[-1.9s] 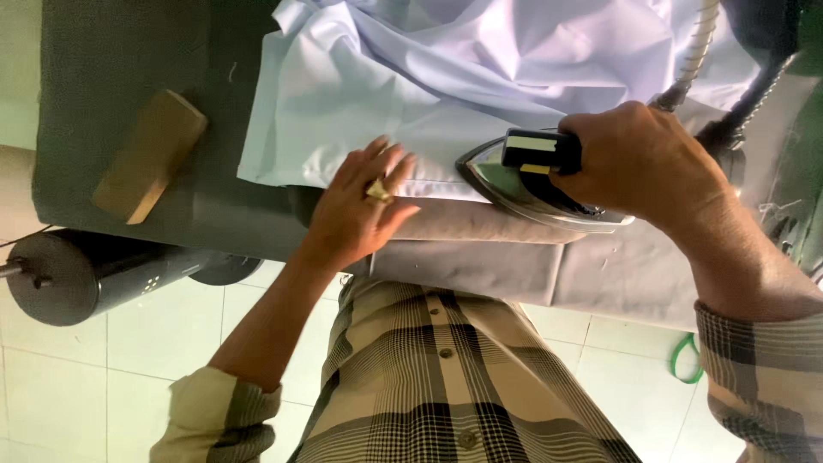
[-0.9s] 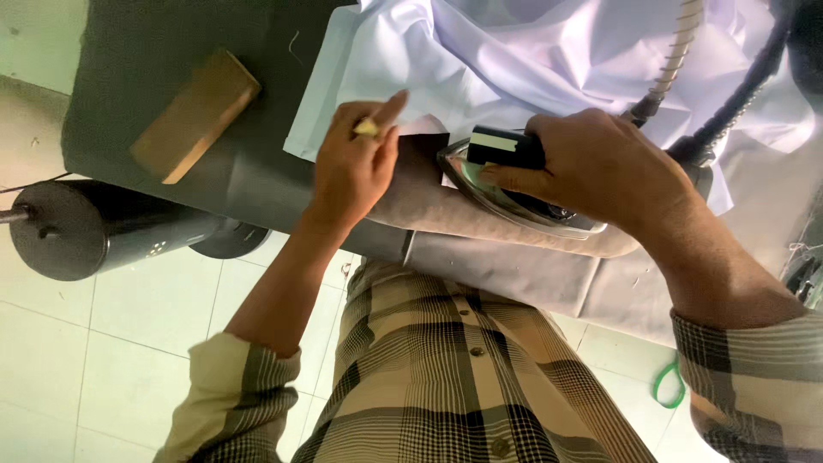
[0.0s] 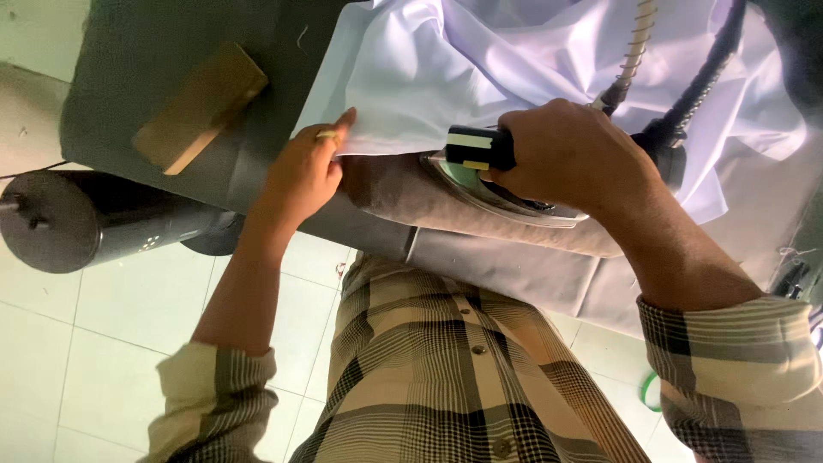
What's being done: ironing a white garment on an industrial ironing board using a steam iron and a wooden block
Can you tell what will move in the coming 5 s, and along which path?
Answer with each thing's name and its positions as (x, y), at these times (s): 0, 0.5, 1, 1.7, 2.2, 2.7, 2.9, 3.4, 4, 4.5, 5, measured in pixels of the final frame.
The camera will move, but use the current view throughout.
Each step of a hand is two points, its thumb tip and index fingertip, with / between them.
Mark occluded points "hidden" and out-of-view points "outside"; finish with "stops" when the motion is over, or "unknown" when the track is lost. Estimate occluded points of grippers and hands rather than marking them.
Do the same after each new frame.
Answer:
black steam iron: (521, 177) (514, 173) (537, 181) (553, 166) (561, 177) (572, 192) (571, 191) (566, 197) (531, 181) (530, 164) (653, 208)
wooden block: (201, 108) (201, 108) (201, 108) (201, 108) (201, 108) (201, 108) (201, 108) (201, 108) (201, 108) (205, 84) (487, 146)
left hand: (335, 164)/(343, 132) (390, 29)/(391, 29) (520, 91)/(493, 115) (431, 64)/(440, 43) (455, 189)/(431, 202) (456, 179)/(402, 116) (457, 183)/(398, 118) (454, 184)/(399, 118) (418, 170)/(375, 120) (237, 98)/(209, 50) (506, 191)/(546, 126)
right hand: (481, 173)/(514, 163) (482, 180)/(512, 168) (502, 209)/(514, 197) (482, 201)/(533, 196) (509, 181)/(558, 186) (537, 190)/(586, 201) (537, 189)/(586, 198) (541, 194)/(588, 193) (502, 186)/(547, 189) (481, 183)/(526, 178) (619, 166)/(661, 192)

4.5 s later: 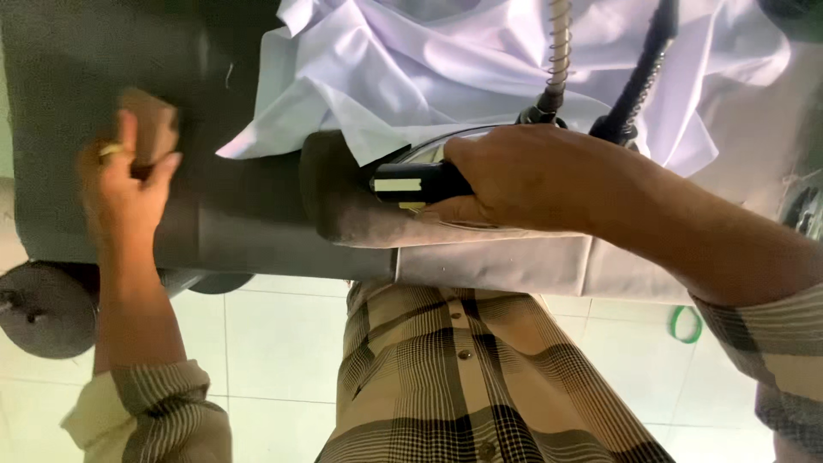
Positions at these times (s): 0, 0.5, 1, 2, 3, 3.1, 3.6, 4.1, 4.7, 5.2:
black steam iron: (476, 180) (620, 197) (687, 219) (737, 248) (653, 183) (641, 181) (642, 194) (588, 189) (628, 202) (663, 210)
wooden block: (139, 148) (439, 157) (491, 181) (506, 183) (412, 188) (407, 188) (395, 192) (356, 197) (368, 196) (450, 190)
left hand: (172, 158)/(125, 119) (462, 205)/(483, 136) (539, 229)/(582, 185) (557, 230)/(597, 188) (460, 225)/(496, 185) (455, 226)/(490, 184) (439, 229)/(474, 186) (409, 227)/(429, 191) (417, 228)/(447, 193) (500, 229)/(535, 191)
right hand: (426, 216)/(476, 192) (572, 162)/(627, 175) (692, 167)/(715, 195) (764, 200)/(758, 234) (598, 164)/(632, 176) (583, 168)/(623, 174) (598, 199)/(634, 188) (540, 223)/(573, 202) (591, 177)/(646, 189) (654, 182)/(691, 192)

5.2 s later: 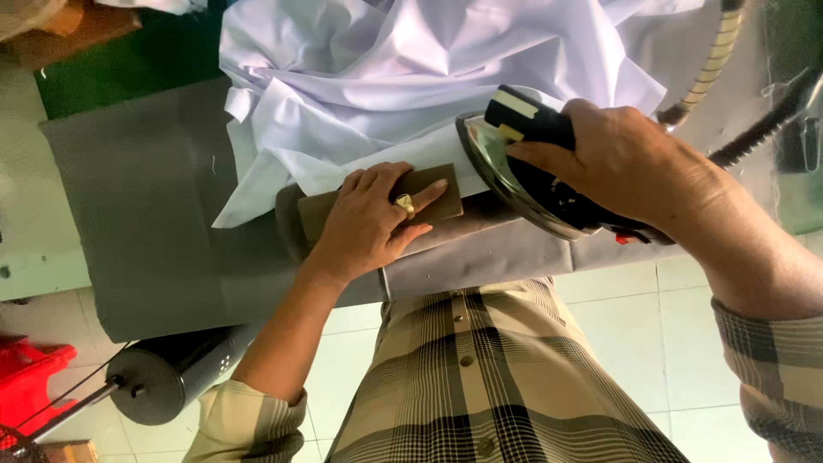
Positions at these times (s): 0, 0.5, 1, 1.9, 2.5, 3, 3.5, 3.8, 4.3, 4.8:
black steam iron: (547, 170) (626, 175) (691, 184) (776, 60) (589, 132) (582, 134) (554, 147) (547, 152) (628, 151) (754, 43)
wooden block: (382, 206) (446, 187) (509, 169) (544, 157) (414, 201) (410, 198) (365, 209) (364, 209) (464, 182) (559, 141)
left hand: (429, 228)/(443, 186) (488, 210)/(507, 168) (541, 195)/(578, 152) (595, 180)/(619, 134) (462, 216)/(470, 179) (458, 216)/(467, 177) (411, 228)/(419, 188) (414, 227)/(423, 185) (511, 196)/(531, 153) (590, 155)/(636, 112)
right hand: (516, 150)/(576, 145) (619, 135)/(656, 155) (677, 155)/(703, 178) (781, 60)/outside (561, 126)/(597, 109) (563, 115)/(604, 98) (557, 173)/(569, 158) (537, 163)/(566, 143) (630, 126)/(661, 126) (774, 50)/(806, 77)

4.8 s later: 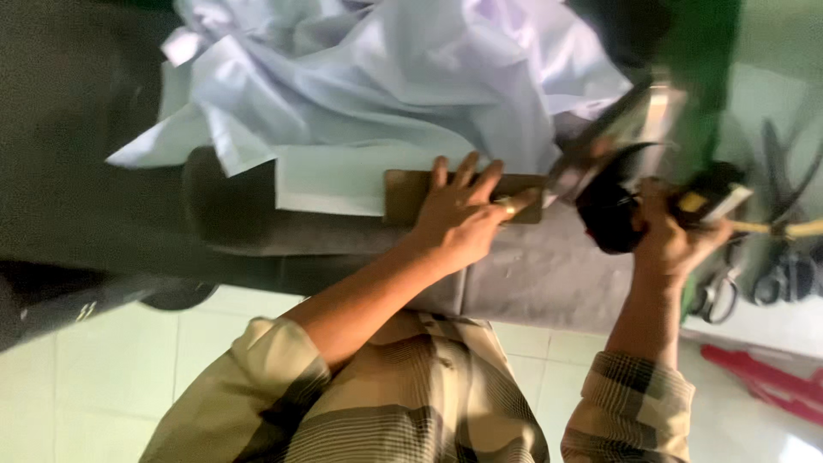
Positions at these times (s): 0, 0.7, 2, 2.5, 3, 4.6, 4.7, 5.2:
black steam iron: (633, 174) (607, 166) (558, 160) (332, 168) stops
wooden block: (463, 198) (171, 188) (15, 193) stops
white garment: (373, 90) (373, 90) hidden outside (154, 7) (356, 15) (338, 71) (329, 100)
left hand: (488, 219)/(532, 196) (199, 196)/(189, 152) unknown
right hand: (643, 185)/(657, 215) (665, 199)/(674, 180) (633, 173)/(663, 170) (493, 201)/(503, 206) outside (569, 49)/(557, 25) (468, 85)/(484, 116) (415, 182)/(417, 163)

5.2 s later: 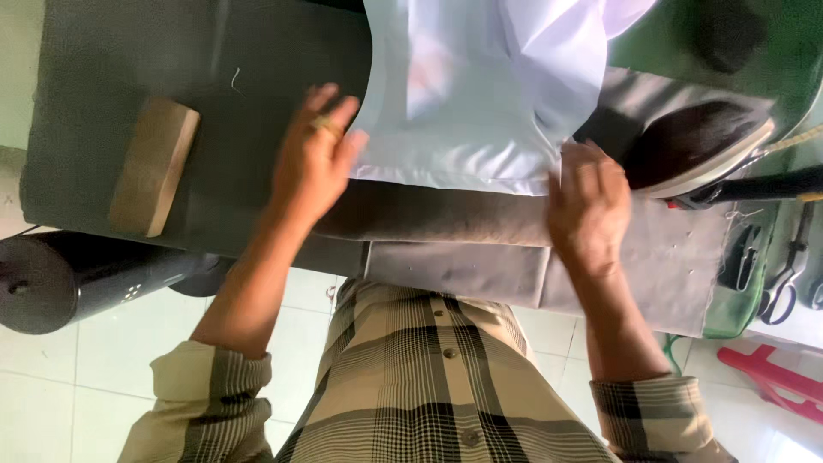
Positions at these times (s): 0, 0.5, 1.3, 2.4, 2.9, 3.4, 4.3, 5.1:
black steam iron: (705, 161) (705, 161) (592, 196) (276, 154) (177, 150) (165, 161) (139, 154) (184, 165)
white garment: (476, 93) (487, 84) (487, 96) (446, 66) (446, 66) (488, 56) (429, 60) (429, 60)
left hand: (360, 141)/(355, 110) (426, 228)/(415, 167) (388, 186)/(380, 119) (330, 162)/(331, 130) (425, 265)/(425, 245) (556, 194)/(562, 149) (373, 263)/(376, 254) (294, 199)/(288, 176)
right hand: (548, 176)/(556, 157) (654, 230)/(717, 217) (572, 186)/(617, 188) (404, 170)/(433, 157) (319, 181)/(352, 160) (252, 195)/(318, 164) (252, 193)/(308, 171) (277, 165)/(348, 156)

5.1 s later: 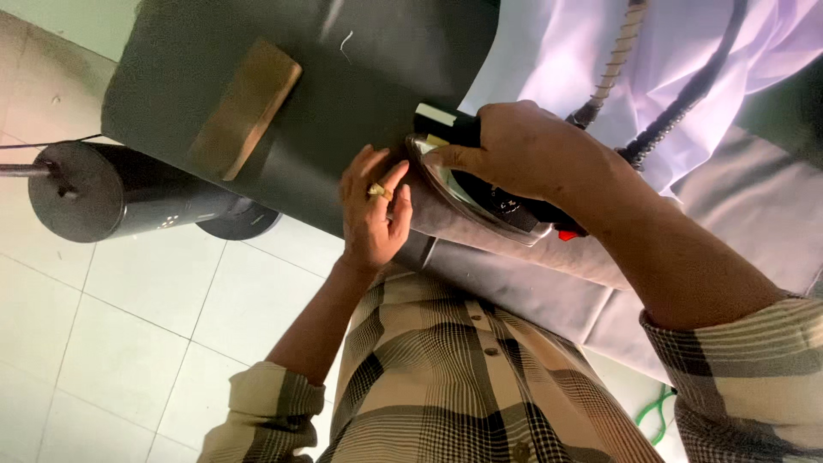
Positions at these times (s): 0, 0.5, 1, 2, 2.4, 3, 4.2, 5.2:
black steam iron: (495, 180) (485, 161) (515, 174) (571, 204) (565, 211) (512, 215) (617, 228) (493, 187)
left hand: (404, 186)/(409, 163) (409, 179)/(413, 161) (424, 186)/(413, 154) (460, 201)/(452, 155) (455, 199)/(447, 154) (445, 193)/(445, 172) (459, 209)/(459, 161) (370, 74)/(375, 70)
right hand: (423, 155)/(482, 159) (413, 106)/(494, 137) (441, 129)/(528, 162) (514, 198)/(561, 190) (502, 217)/(556, 206) (473, 145)/(516, 187) (584, 171)/(638, 199) (462, 164)/(469, 191)

